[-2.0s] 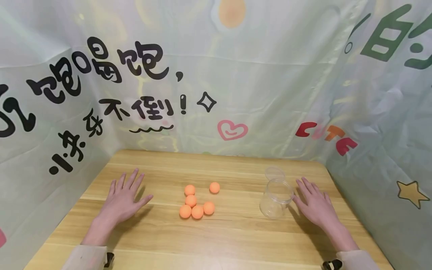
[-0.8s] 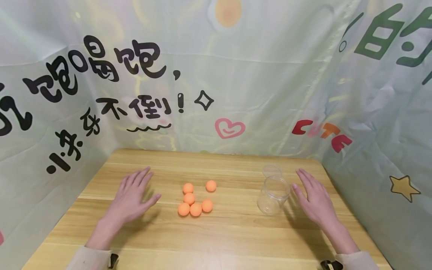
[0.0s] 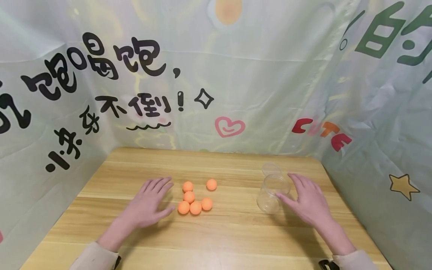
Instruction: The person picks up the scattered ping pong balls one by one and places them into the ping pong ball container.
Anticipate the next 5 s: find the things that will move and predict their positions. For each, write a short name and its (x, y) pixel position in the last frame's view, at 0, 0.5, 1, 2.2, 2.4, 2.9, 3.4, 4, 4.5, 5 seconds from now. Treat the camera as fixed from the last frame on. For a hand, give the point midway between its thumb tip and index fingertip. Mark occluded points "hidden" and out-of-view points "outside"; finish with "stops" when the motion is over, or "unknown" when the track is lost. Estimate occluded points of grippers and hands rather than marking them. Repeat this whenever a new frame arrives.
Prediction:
orange ping pong ball: (184, 208) (184, 208) (184, 208) (183, 208) (182, 208) (181, 205) (182, 198) (187, 187) (197, 181) (209, 179)
left hand: (177, 196) (184, 202) (185, 207) (186, 210) (185, 210) (184, 208) (184, 201) (189, 190) (199, 184) (211, 182)
right hand: (288, 185) (285, 190) (284, 192) stops

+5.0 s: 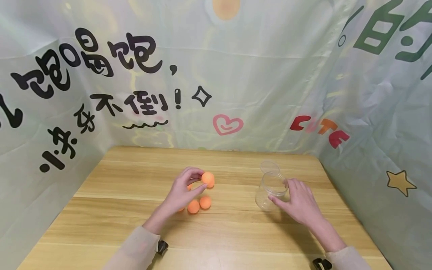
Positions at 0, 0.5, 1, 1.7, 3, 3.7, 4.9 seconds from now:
orange ping pong ball: (207, 178) (220, 177) (233, 175) (250, 172) (271, 179) (274, 197) (274, 197)
left hand: (210, 181) (222, 179) (235, 178) (253, 175) (275, 181) (275, 181) (248, 178)

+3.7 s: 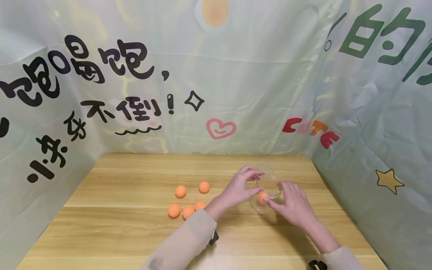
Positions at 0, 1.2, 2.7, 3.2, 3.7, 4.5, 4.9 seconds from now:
orange ping pong ball: (174, 211) (174, 211) (174, 211) (174, 211) (176, 208) (175, 206) (177, 200)
left hand: (268, 183) (242, 180) (181, 193) (181, 204) (181, 210) (181, 207) (181, 203)

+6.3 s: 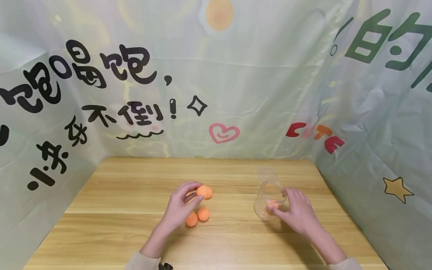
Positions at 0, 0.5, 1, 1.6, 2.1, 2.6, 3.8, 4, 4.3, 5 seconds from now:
orange ping pong ball: (203, 192) (218, 190) (229, 189) (240, 188) (249, 186) (261, 185) (261, 205) stops
left hand: (207, 192) (223, 190) (234, 190) (244, 188) (253, 186) (265, 185) (275, 189) (275, 189) (273, 188) (262, 185)

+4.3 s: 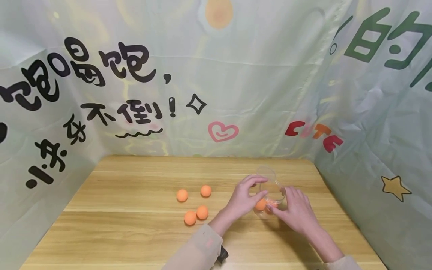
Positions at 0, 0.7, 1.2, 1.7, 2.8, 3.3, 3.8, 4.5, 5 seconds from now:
left hand: (272, 187) (261, 184) (241, 186) (221, 186) (190, 185) (187, 189) (189, 195) (189, 196) (189, 192)

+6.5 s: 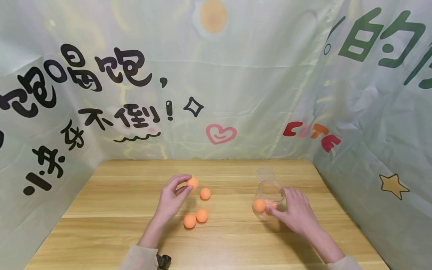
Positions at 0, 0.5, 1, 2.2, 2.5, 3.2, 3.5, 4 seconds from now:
orange ping pong ball: (192, 183) (205, 183) (220, 185) (255, 188) (261, 187) (269, 191) (268, 203) (268, 203)
left hand: (196, 183) (208, 183) (223, 185) (259, 188) (265, 187) (273, 191) stops

